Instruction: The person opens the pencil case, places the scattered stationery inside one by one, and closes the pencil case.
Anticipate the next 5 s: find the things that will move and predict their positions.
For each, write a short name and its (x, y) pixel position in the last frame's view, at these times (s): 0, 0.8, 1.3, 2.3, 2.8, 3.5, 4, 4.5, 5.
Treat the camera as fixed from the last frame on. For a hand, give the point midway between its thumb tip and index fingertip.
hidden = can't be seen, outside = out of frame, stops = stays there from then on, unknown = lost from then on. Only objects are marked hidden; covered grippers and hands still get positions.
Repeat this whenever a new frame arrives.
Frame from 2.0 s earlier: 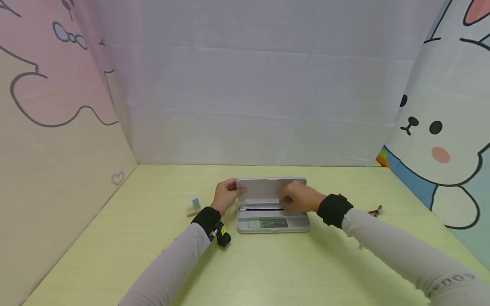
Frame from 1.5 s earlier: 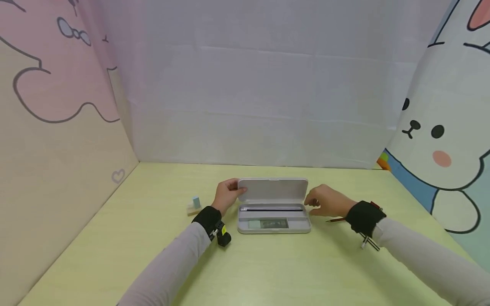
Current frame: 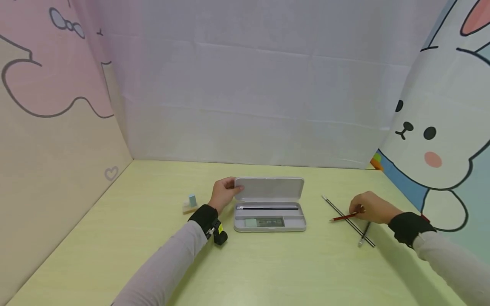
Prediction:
red pencil: (353, 215) (332, 207) (296, 205) (262, 212) (263, 214) (268, 213) stops
right hand: (352, 215) (330, 209) (296, 207) (263, 211) (265, 212) (283, 207) (314, 204) (339, 208) (364, 212)

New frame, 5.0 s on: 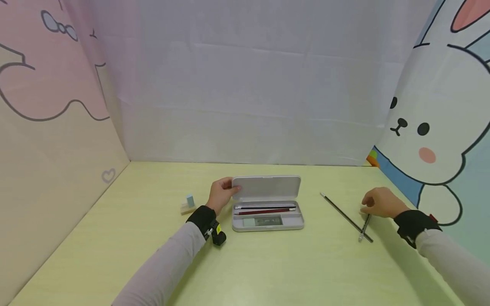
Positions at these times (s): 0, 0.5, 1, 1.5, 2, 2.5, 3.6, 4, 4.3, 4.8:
dark gray pencil with eraser tip: (367, 221) (367, 220) (363, 216) (359, 212) (343, 212) (316, 207) (264, 208) stops
right hand: (361, 209) (369, 218) unknown

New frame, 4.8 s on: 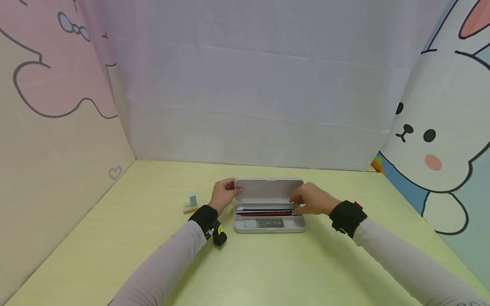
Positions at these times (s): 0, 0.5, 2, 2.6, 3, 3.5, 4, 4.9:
black pencil with white eraser tip: (343, 216) (343, 216) (343, 217) (313, 208) (295, 205) (277, 207) (266, 210) (267, 211)
right hand: (293, 208) (324, 210) (338, 217) (312, 210) (295, 207) (279, 208) (268, 210) (275, 210)

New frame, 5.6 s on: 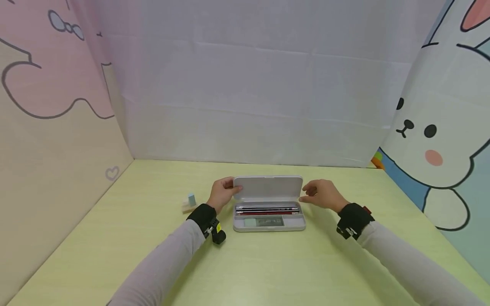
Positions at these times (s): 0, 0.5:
right hand: (301, 196) (291, 186)

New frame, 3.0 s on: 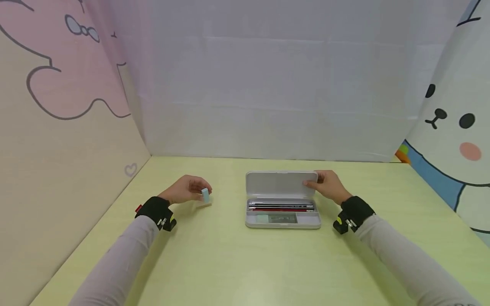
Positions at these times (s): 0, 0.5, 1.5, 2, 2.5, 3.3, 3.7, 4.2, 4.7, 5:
light blue eraser: (205, 195) (236, 193) (304, 217) (306, 218) (305, 218) (300, 222) stops
left hand: (207, 195) (238, 194) (305, 214) (305, 217) (303, 217) (276, 206) (225, 195) (196, 195) (200, 198) (201, 198)

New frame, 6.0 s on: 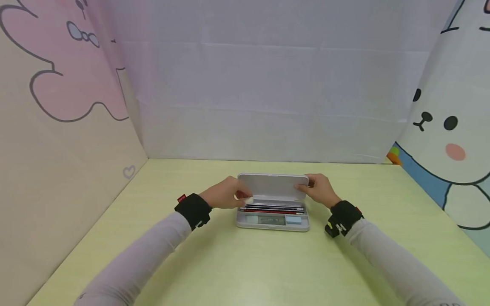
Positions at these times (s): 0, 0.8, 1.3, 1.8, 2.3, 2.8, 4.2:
white eraser: (249, 201) (291, 210) (298, 217) stops
left hand: (249, 202) (291, 212) (296, 217) (294, 217) (291, 216) (269, 210) (202, 203)

